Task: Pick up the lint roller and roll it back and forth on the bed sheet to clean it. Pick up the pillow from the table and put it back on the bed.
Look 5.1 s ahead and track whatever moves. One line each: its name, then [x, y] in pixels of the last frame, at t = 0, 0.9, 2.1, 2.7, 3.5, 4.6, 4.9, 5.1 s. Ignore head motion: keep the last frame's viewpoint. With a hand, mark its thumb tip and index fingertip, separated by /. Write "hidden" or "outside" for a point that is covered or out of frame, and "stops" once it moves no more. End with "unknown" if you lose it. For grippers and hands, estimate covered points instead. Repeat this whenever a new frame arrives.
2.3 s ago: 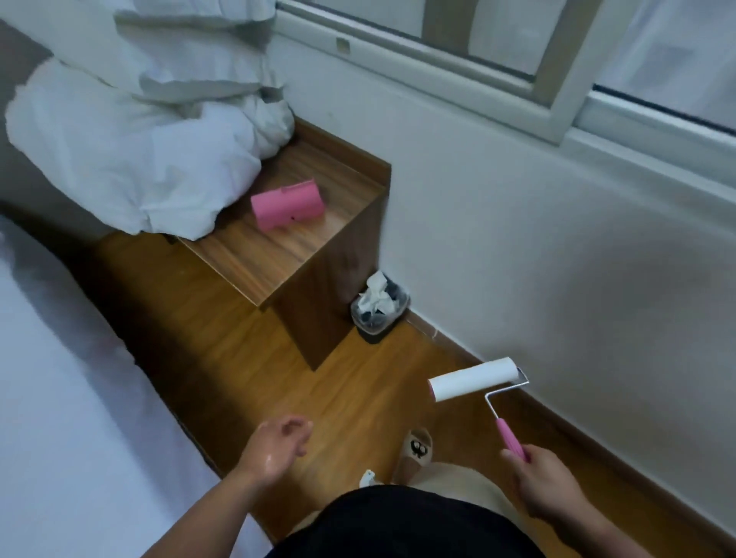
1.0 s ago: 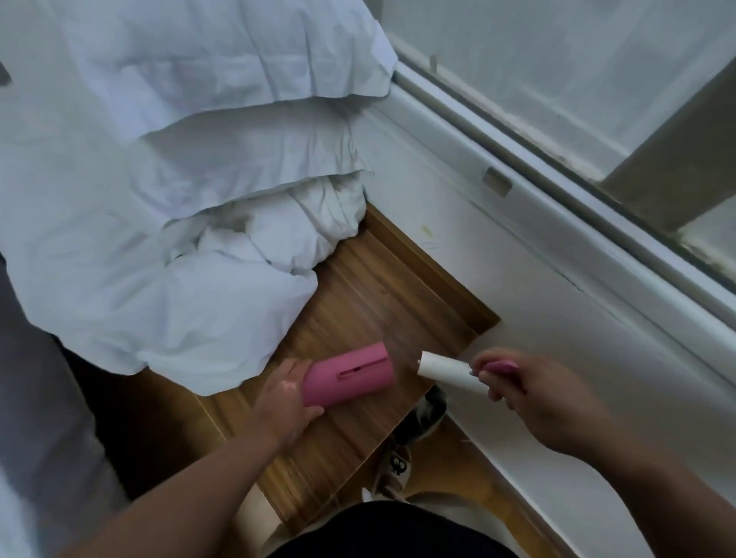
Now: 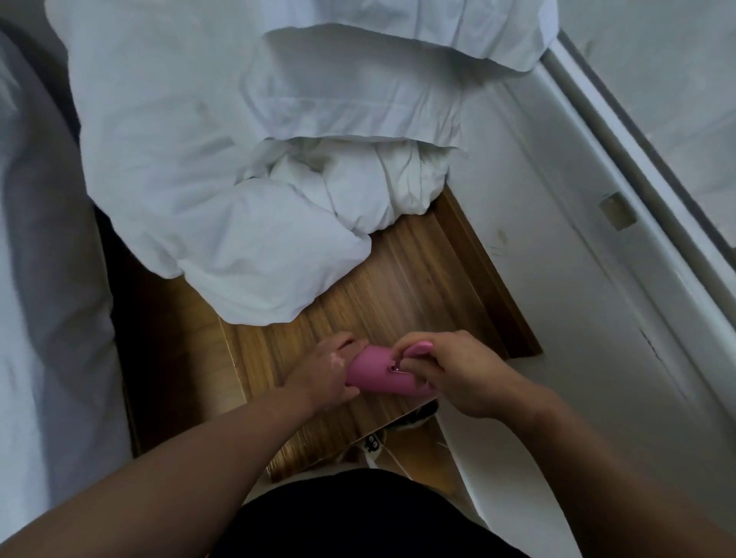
pink lint roller cover: [382, 373] [399, 371] hidden hidden hidden hidden hidden hidden
white pillow: [403, 17] [403, 17] outside outside outside outside outside outside
left hand: [362, 386]/[367, 333] [363, 392]/[366, 337] outside outside outside outside outside outside
right hand: [401, 361]/[391, 358] [433, 395]/[426, 365] outside outside outside outside outside outside

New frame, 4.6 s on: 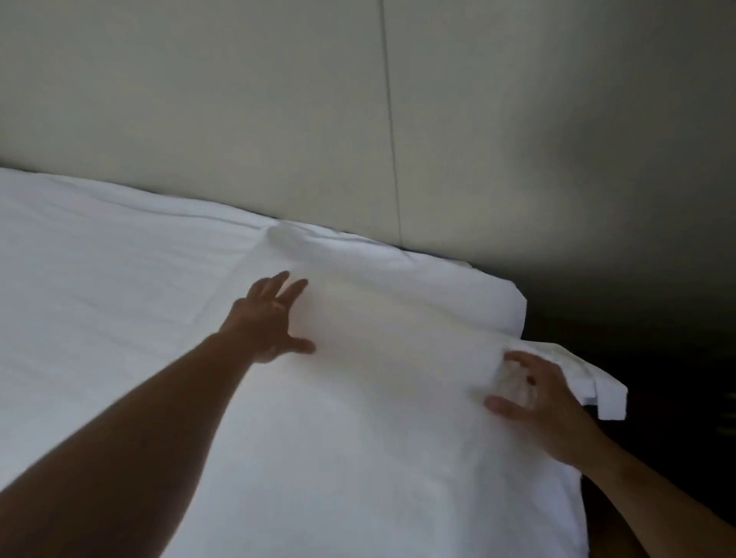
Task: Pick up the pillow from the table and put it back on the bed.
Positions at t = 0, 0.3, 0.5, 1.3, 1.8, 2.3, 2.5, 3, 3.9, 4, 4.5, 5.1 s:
white pillow: [379, 420] [385, 390] [378, 380] [376, 263] [358, 254] [368, 241] stops
left hand: [318, 348]/[303, 274] [335, 356]/[331, 290] [302, 350]/[291, 307] [261, 203]/[258, 180] [262, 237]/[260, 184] [418, 477]/[388, 452] outside unknown
right hand: [482, 416]/[502, 354] [463, 392]/[498, 338] [455, 383]/[483, 327] [448, 250]/[465, 212] [432, 265]/[447, 219] [652, 495]/[690, 408] outside unknown

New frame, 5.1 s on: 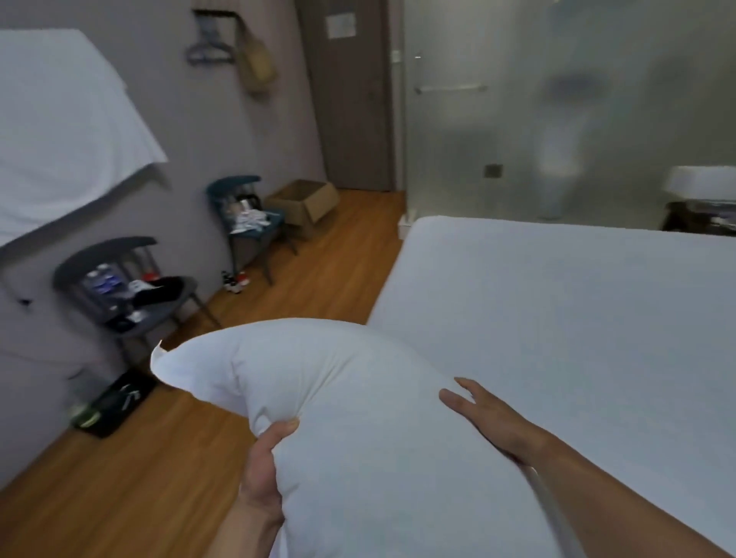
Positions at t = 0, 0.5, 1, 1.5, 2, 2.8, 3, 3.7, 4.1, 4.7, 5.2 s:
white pillow: [379, 437] [18, 385] [110, 247] [207, 196] [294, 150] [393, 120] [417, 118] [518, 109] [582, 104] [706, 106] outside
left hand: [301, 427]/[333, 427] [46, 389]/[51, 392] [111, 258]/[97, 265] [210, 211]/[209, 218] [298, 163]/[297, 169] [397, 131]/[398, 140] [422, 131]/[425, 138] [528, 120]/[537, 130] [592, 120]/[607, 129] [717, 127]/outside outside
right hand: [443, 390]/[450, 378] [146, 361]/[173, 342] [184, 269]/[216, 263] [250, 216]/[271, 220] [318, 172]/[331, 178] [411, 137]/[420, 146] [431, 138]/[438, 147] [524, 130]/[525, 137] [575, 129]/[577, 138] [696, 137]/[698, 145] outside

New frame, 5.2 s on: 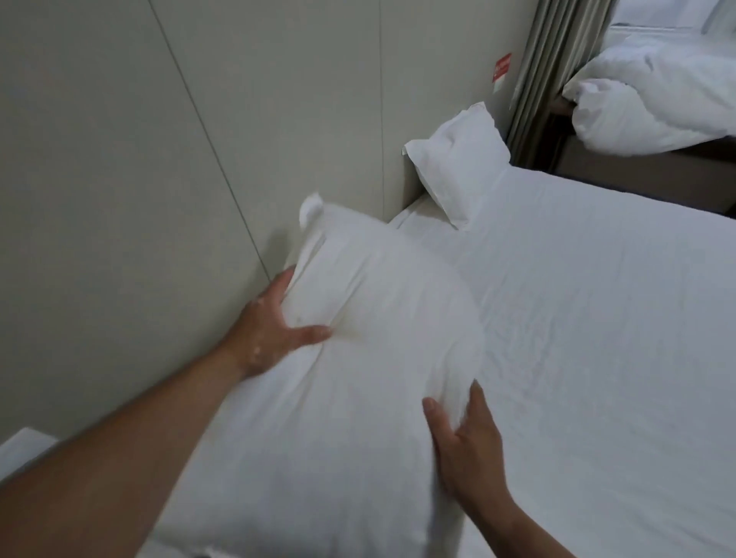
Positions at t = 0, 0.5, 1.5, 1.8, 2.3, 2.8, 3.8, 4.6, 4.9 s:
white pillow: [345, 391] [352, 276] [320, 258] [324, 251] [329, 250] [335, 262] [441, 387] hidden hidden
left hand: [335, 335]/[302, 267] [345, 288]/[351, 250] [268, 280]/[245, 260] [276, 284]/[264, 260] [304, 295]/[302, 289] [294, 329]/[289, 296] outside unknown
right hand: [426, 404]/[458, 373] [374, 287]/[378, 261] [350, 226]/[353, 200] [360, 233]/[374, 214] [377, 254]/[380, 254] [398, 320]/[399, 300] outside unknown

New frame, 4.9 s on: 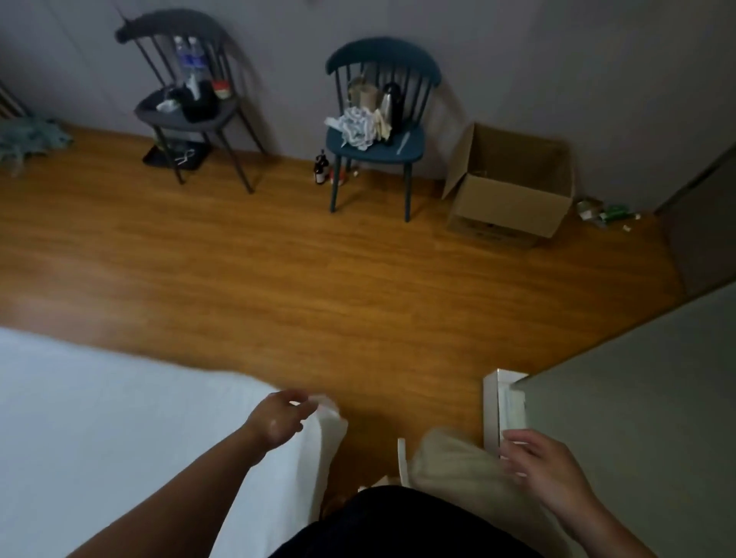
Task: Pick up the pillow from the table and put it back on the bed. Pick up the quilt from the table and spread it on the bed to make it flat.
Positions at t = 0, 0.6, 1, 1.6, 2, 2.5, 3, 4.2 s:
left hand: [316, 403]/[311, 407] [283, 261]/[284, 273] [166, 193]/[169, 208] [18, 156]/[28, 174] outside outside outside unknown
right hand: [502, 451]/[500, 447] [366, 169]/[365, 168] [285, 135]/[286, 139] [38, 81]/[40, 84] outside outside outside outside

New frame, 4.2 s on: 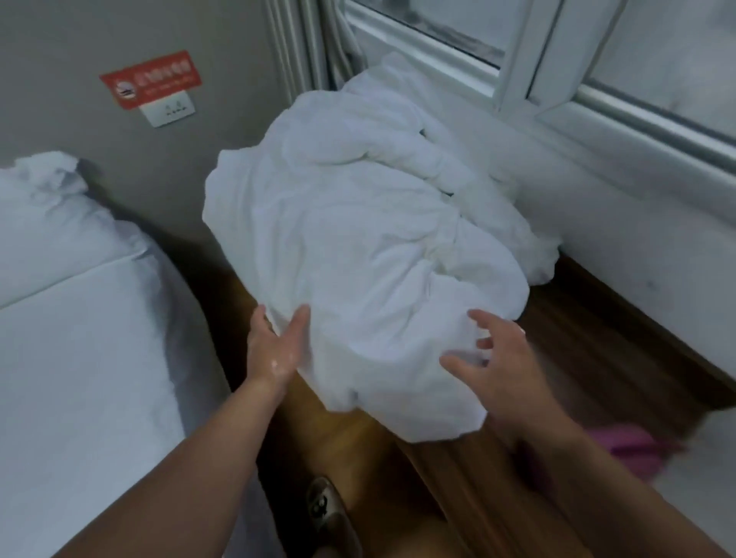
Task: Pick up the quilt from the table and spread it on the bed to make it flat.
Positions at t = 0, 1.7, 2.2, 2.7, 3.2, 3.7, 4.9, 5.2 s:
white quilt: [374, 247] [295, 157] outside hidden outside outside outside outside
left hand: [305, 303]/[264, 304] [225, 110]/[211, 101] unknown

